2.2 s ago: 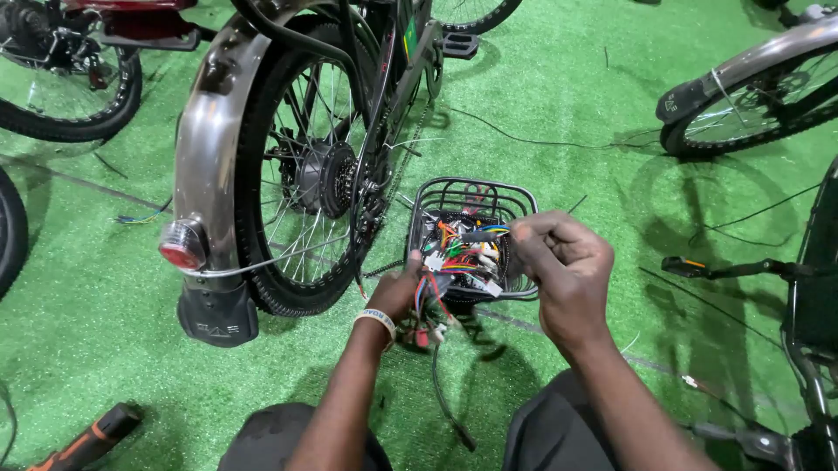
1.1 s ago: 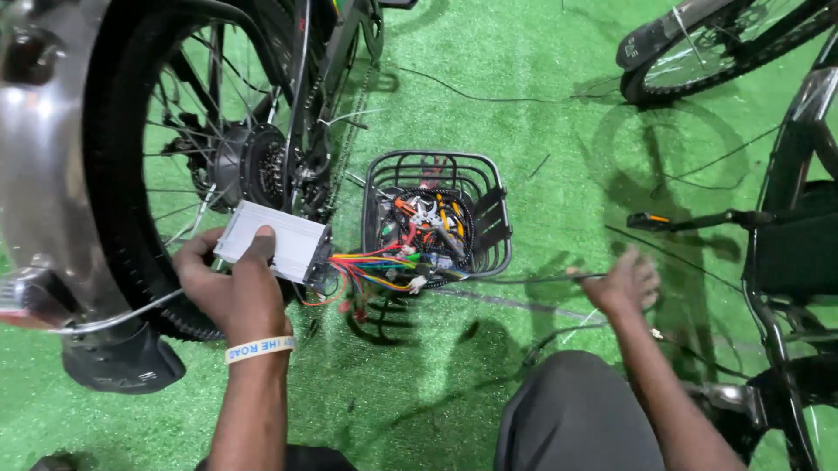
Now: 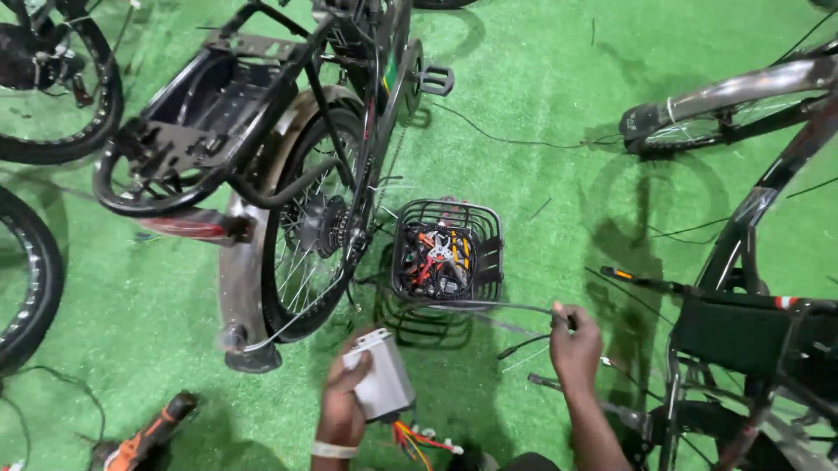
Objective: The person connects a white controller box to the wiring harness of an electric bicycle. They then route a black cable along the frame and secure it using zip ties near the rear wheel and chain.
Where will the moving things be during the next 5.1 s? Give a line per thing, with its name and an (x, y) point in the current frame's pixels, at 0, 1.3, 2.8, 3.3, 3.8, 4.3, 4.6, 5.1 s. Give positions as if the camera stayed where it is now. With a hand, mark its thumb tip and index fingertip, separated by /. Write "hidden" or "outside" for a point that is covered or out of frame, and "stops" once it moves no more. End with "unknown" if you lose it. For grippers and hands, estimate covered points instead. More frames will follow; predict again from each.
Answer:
silver-white controller box with colored wires: (380, 377) (39, 347) (211, 294) (241, 350) (161, 371) (135, 391) (147, 358) (177, 291)
long black cable: (504, 306) (38, 54) (84, 227) (61, 217) (42, 241) (49, 269) (29, 256) (45, 214)
left hand: (370, 360)/(370, 329) outside (190, 290)/(201, 266) (226, 350)/(236, 311) (143, 367)/(174, 316) (119, 385)/(143, 343) (134, 351)/(148, 318) (166, 295)/(197, 258)
right hand: (559, 311)/(558, 316) (358, 143)/(330, 119) (233, 167)/(245, 164) (260, 178)/(219, 156) (248, 180)/(245, 183) (256, 174)/(248, 185) (246, 167)/(245, 174) (233, 166)/(244, 170)

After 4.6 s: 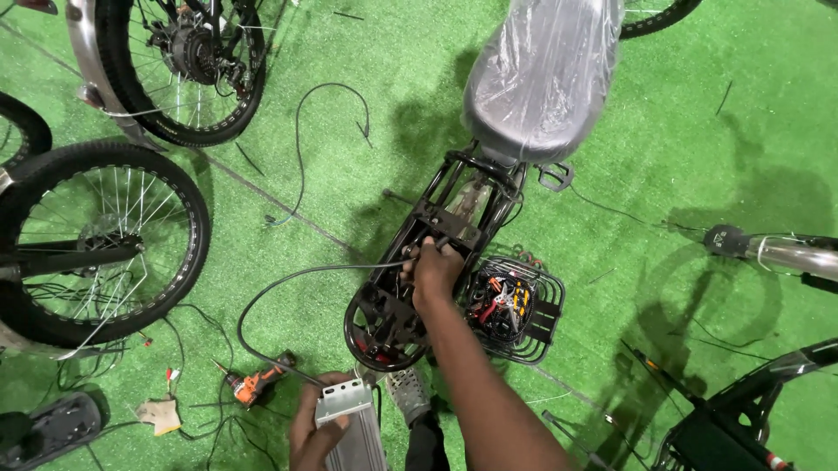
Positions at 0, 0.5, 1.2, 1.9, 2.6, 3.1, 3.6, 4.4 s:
silver-white controller box with colored wires: (351, 427) (389, 411) (440, 389) (475, 390) (481, 393) (512, 384) (476, 354) (461, 291)
long black cable: (268, 288) (287, 257) (326, 225) (362, 226) (374, 221) (364, 228) (524, 237) (497, 256)
left hand: (349, 429)/(345, 376) (386, 422)/(397, 367) (439, 378)/(452, 334) (474, 378)/(483, 352) (476, 396)/(494, 359) (503, 400)/(523, 364) (475, 326)/(468, 284) (466, 261)/(461, 240)
right hand: (428, 240)/(425, 245) (422, 248)/(425, 239) (505, 211)/(503, 217) (487, 206)/(499, 213) (515, 216)/(503, 182) (505, 230)/(494, 220) (577, 254)/(567, 253) (504, 211)/(506, 209)

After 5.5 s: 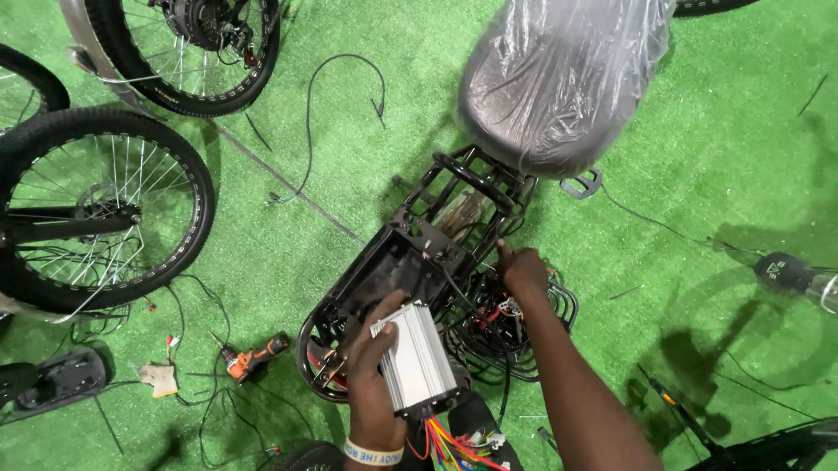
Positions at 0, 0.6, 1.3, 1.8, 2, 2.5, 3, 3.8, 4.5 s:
silver-white controller box with colored wires: (414, 358) (395, 344) (387, 344) (403, 351) (413, 341) (369, 370) (326, 355) (403, 306) (381, 309)
long black cable: (471, 304) (483, 396) (483, 396) (483, 396) (483, 396) hidden hidden (456, 303) (470, 307)
harness lead with white plug: hidden (426, 259) (431, 253) (432, 255) (432, 259) (431, 306) (387, 313) (448, 239) (448, 239)
left hand: (393, 334)/(401, 292) (367, 326)/(375, 290) (363, 324)/(374, 287) (379, 333)/(385, 292) (393, 321)/(397, 287) (337, 356)/(345, 314) (294, 355)/(309, 310) (396, 283)/(394, 269) (364, 287)/(367, 267)
right hand: (501, 243)/(510, 269) (438, 249)/(435, 229) (432, 242)/(434, 232) (433, 246)/(434, 237) (435, 248)/(432, 237) (431, 257)/(428, 231) (433, 270)/(434, 252) (484, 308)/(486, 294) (496, 267)/(495, 259)

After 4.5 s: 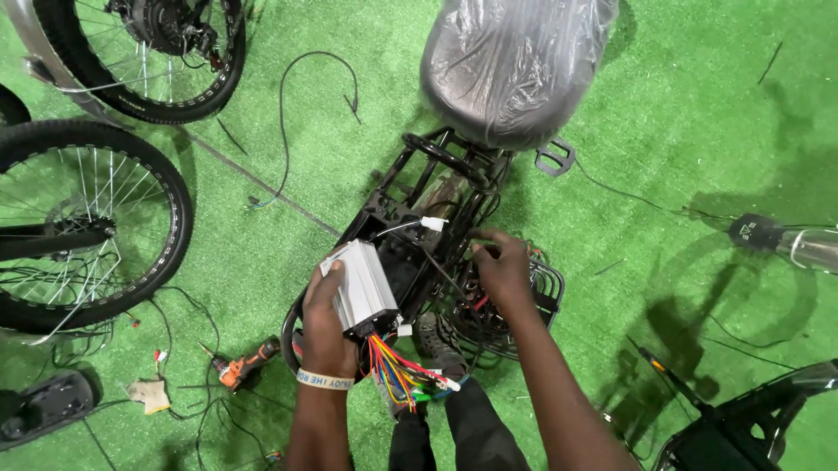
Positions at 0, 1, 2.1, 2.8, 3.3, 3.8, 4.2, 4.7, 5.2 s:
silver-white controller box with colored wires: (361, 288) (300, 315) (406, 339) (368, 330) (347, 331) (342, 330) (318, 348) (341, 352) (339, 361)
long black cable: (448, 276) (543, 224) (431, 280) stops
harness lead with white plug: (432, 224) (432, 224) (432, 224) (259, 318) (371, 256) (360, 246) (299, 266) (336, 256) (330, 242)
left hand: (342, 266)/(345, 249) (282, 316)/(246, 315) (332, 307)/(341, 296) (271, 293)/(277, 284) (340, 281)/(335, 266) (329, 274)/(331, 268) (299, 278)/(304, 286) (337, 279)/(324, 271) (315, 265)/(319, 271)
right hand: (475, 239)/(475, 233) (523, 252)/(559, 250) (406, 286)/(427, 247) (367, 277)/(406, 231) (386, 218)/(384, 205) (354, 227)/(344, 225) (351, 225)/(348, 215) (371, 238)/(358, 205) (381, 259)/(370, 258)

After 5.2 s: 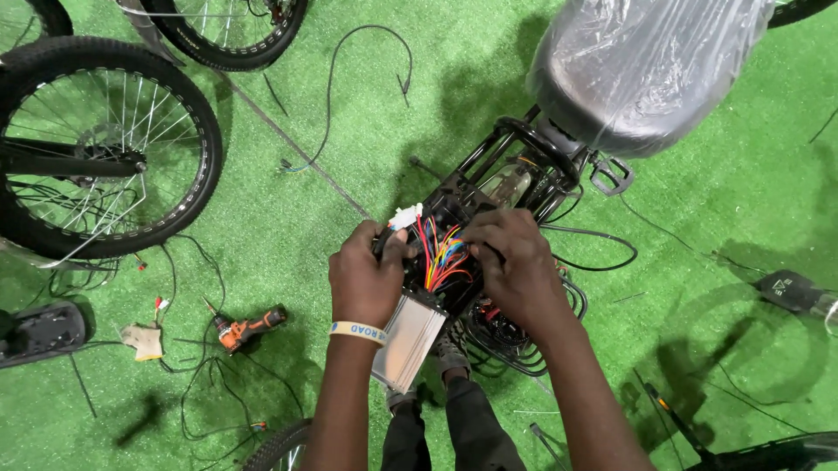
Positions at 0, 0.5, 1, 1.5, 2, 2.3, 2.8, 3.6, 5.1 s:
silver-white controller box with colored wires: (410, 340) (409, 341) (408, 348) (407, 349) (398, 354) (398, 354) (404, 355) (400, 344) (434, 271)
harness lead with white plug: (406, 217) (425, 209) (417, 217) (447, 241) (403, 215) (377, 214) (438, 260) (422, 243) (466, 307)
left hand: (402, 237)/(401, 244) (440, 243)/(417, 231) (420, 235)/(379, 219) (429, 256)/(400, 226) (403, 234)/(380, 203) (375, 233)/(372, 208) (441, 279)/(423, 234) (407, 266)/(409, 223) (426, 304)/(458, 296)
right hand: (470, 245)/(461, 242) (456, 255)/(454, 214) (451, 276)/(444, 242) (450, 290)/(445, 268) (441, 310)/(445, 281) (451, 298)/(445, 276) (459, 261)/(484, 251) (455, 301)/(464, 276) (462, 268)/(480, 249)

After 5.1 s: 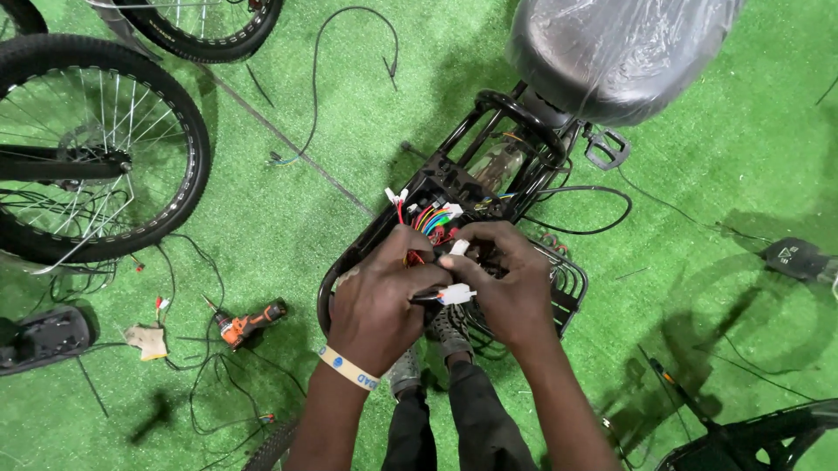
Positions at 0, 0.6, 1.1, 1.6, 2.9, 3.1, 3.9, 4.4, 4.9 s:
silver-white controller box with colored wires: (422, 259) (419, 311) (424, 310) (434, 250) (419, 323) (418, 313) (440, 248) (424, 327) (410, 314)
harness lead with white plug: (456, 294) (420, 264) (431, 248) (460, 275) (421, 227) (419, 229) (471, 236) (453, 254) (416, 247)
left hand: (416, 294)/(448, 284) (402, 263)/(418, 257) (408, 261)/(421, 246) (445, 262)/(447, 261) (439, 238)/(449, 219) (441, 241)/(445, 219) (456, 252)/(464, 226) (446, 262)/(436, 214) (404, 255)/(409, 242)
right hand: (451, 254)/(468, 233) (468, 254)/(485, 231) (479, 272)/(497, 270) (482, 248)/(502, 235) (437, 265)/(455, 227) (464, 249)/(467, 231) (504, 229)/(498, 216) (473, 236)/(475, 214) (453, 263)/(457, 230)

